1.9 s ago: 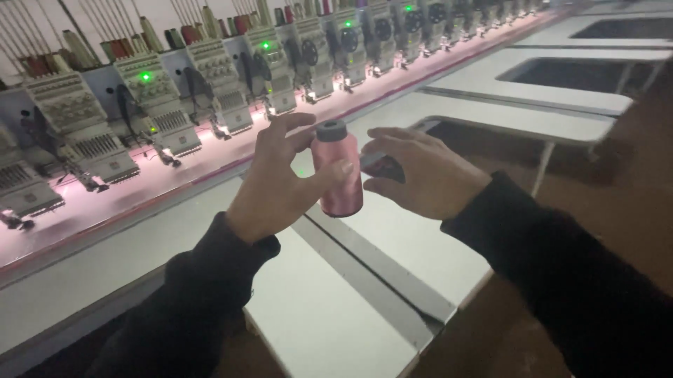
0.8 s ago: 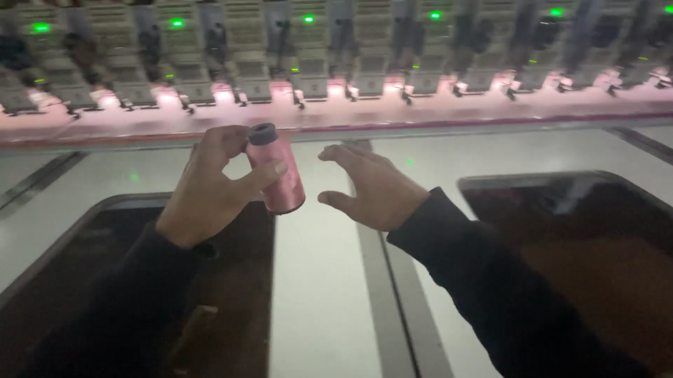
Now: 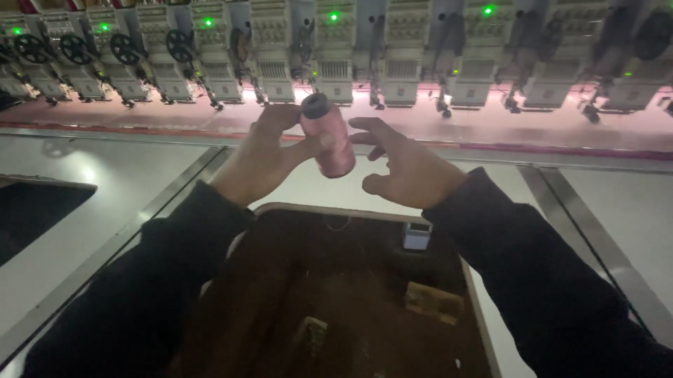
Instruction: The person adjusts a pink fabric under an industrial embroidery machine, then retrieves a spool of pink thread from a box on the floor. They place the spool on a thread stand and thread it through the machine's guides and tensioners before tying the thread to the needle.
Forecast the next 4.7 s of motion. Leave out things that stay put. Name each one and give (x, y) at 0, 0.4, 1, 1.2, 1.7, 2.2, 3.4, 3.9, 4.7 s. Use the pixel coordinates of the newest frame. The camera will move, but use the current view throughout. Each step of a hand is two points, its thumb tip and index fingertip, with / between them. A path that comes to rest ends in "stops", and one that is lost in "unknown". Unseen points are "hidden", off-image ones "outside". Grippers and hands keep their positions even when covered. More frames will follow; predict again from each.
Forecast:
full pink thread spool: (328, 136) (317, 49) outside outside outside outside outside outside outside
left hand: (337, 133)/(326, 147) (316, 39)/(312, 42) outside outside outside outside outside (395, 15)/(403, 14) outside
right hand: (367, 182)/(354, 127) (317, 77)/(314, 44) (366, 5)/(363, 8) outside/(390, 0) outside outside outside outside outside

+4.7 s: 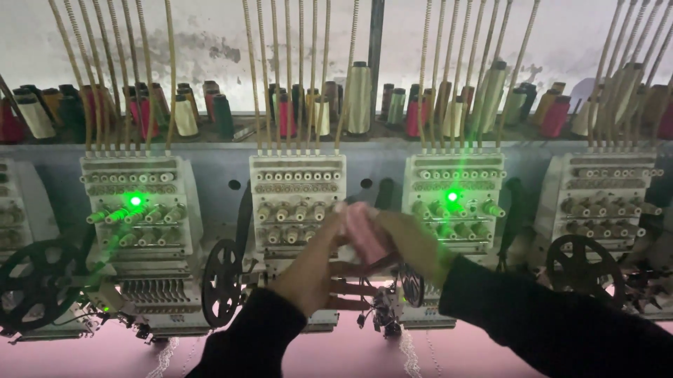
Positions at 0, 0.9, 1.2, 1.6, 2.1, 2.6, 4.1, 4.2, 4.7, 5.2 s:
full pink thread spool: (365, 232) (347, 177) (367, 158) (381, 149) (391, 134) (394, 105) (394, 78) (398, 78) stops
left hand: (343, 202)/(380, 216) (353, 167)/(352, 195) (386, 152)/(370, 156) (395, 147)/(383, 151) (407, 132)/(396, 133) (407, 106)/(398, 105) (399, 84)/(389, 75) (406, 83)/(396, 74) stops
right hand: (375, 214)/(373, 242) (386, 161)/(390, 144) (382, 161)/(389, 140) (390, 162)/(395, 139) (398, 142)/(395, 129) (391, 136)/(393, 115) (387, 119)/(385, 106) (385, 120)/(385, 103) (385, 124)/(389, 107) (414, 77)/(411, 74)

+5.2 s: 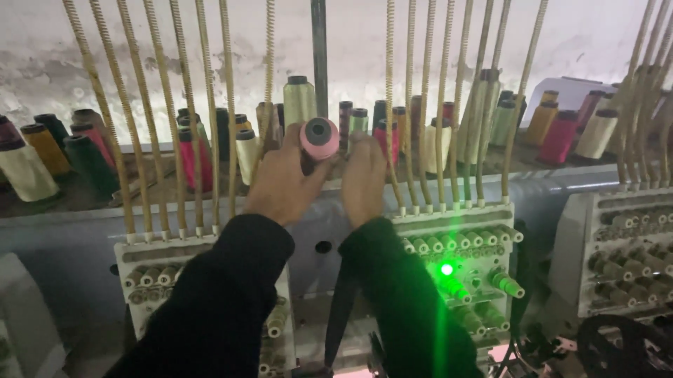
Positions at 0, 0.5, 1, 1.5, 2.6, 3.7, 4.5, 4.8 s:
full pink thread spool: (320, 139) (321, 133) (322, 134) (328, 140) (311, 166) (405, 126) (382, 105) (375, 117)
nearly empty pink thread spool: (345, 123) (345, 123) (351, 110) (355, 95) (343, 202) (374, 194) (368, 194) (365, 192)
left hand: (332, 158)/(314, 137) (344, 151)/(312, 136) (344, 153)/(309, 142) (353, 156)/(317, 145) (400, 199)/(309, 158) (411, 139)/(397, 116) (394, 113)/(364, 103) (380, 124)/(375, 129)
right hand: (359, 138)/(353, 128) (338, 91)/(320, 105) (362, 77)/(355, 99) (368, 66)/(347, 80) (384, 262)/(392, 220) (386, 218)/(410, 204) (409, 201)/(411, 197) (407, 200)/(407, 196)

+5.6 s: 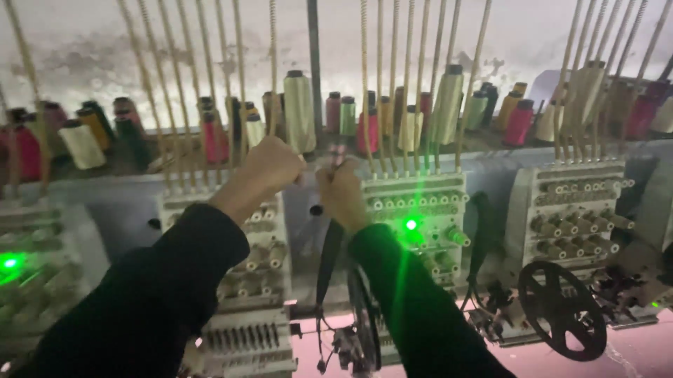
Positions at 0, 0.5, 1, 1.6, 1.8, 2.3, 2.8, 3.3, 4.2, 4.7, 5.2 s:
nearly empty pink thread spool: (336, 163) outside outside (413, 286) (259, 276) (203, 211) (202, 306) (264, 368) outside outside outside
left hand: (300, 164)/(301, 175) (266, 274)/(274, 281) (129, 274)/(163, 291) (87, 303)/(136, 296) (86, 307)/(140, 296) (130, 306)/(163, 285) (171, 292)/(214, 267) (143, 304)/(175, 314) (156, 326)/(177, 333) (152, 367)/outside (60, 369)/(96, 366)
right hand: (326, 172)/(337, 172) outside outside (397, 260)/(463, 237) (218, 255)/(304, 183) (161, 214)/(231, 175) (220, 354)/(203, 264) (263, 370)/outside outside outside outside

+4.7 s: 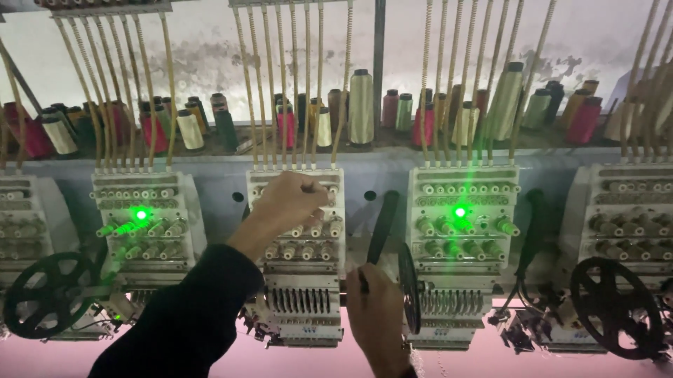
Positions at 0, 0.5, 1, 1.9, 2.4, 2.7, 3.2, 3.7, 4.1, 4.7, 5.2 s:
nearly empty pink thread spool: (364, 283) (382, 273) (322, 316) outside outside (331, 377) (339, 318) (302, 233) (274, 189) (272, 222) (313, 292)
left hand: (331, 199)/(329, 207) (306, 183)/(310, 192) (284, 179)/(285, 205) (297, 196)/(294, 233) (298, 228)/(318, 235) (258, 225)/(280, 236) (235, 224)/(255, 227) (233, 226)/(250, 226) (245, 233)/(261, 233) (264, 226)/(285, 212) (259, 235)/(255, 222)
right hand: (352, 271)/(356, 292) (368, 254)/(375, 280) (314, 299)/(318, 326) (290, 357)/(297, 377) (301, 362)/outside (326, 354)/(342, 360) (343, 284)/(341, 300) (282, 231)/(298, 191) (254, 188)/(291, 173) (278, 254)/(283, 213) (337, 270)/(335, 288)

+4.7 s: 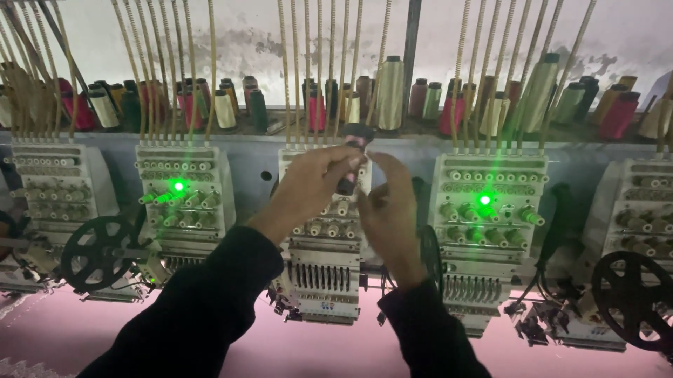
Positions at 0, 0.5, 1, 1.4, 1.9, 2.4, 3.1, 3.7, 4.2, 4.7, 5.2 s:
nearly empty pink thread spool: (352, 161) (378, 226) (366, 306) (377, 305) (391, 347) outside outside outside outside outside outside
left hand: (348, 162)/(362, 155) (342, 171)/(330, 166) (330, 207)/(303, 212) (366, 207)/(362, 225) (392, 221)/(390, 239) (397, 254)/(400, 274) outside outside outside outside outside
right hand: (357, 186)/(364, 151) (400, 208)/(398, 223) (339, 266)/(328, 263) (361, 286)/(354, 305) (377, 324)/(378, 349) (352, 374)/(363, 357) outside outside outside outside outside

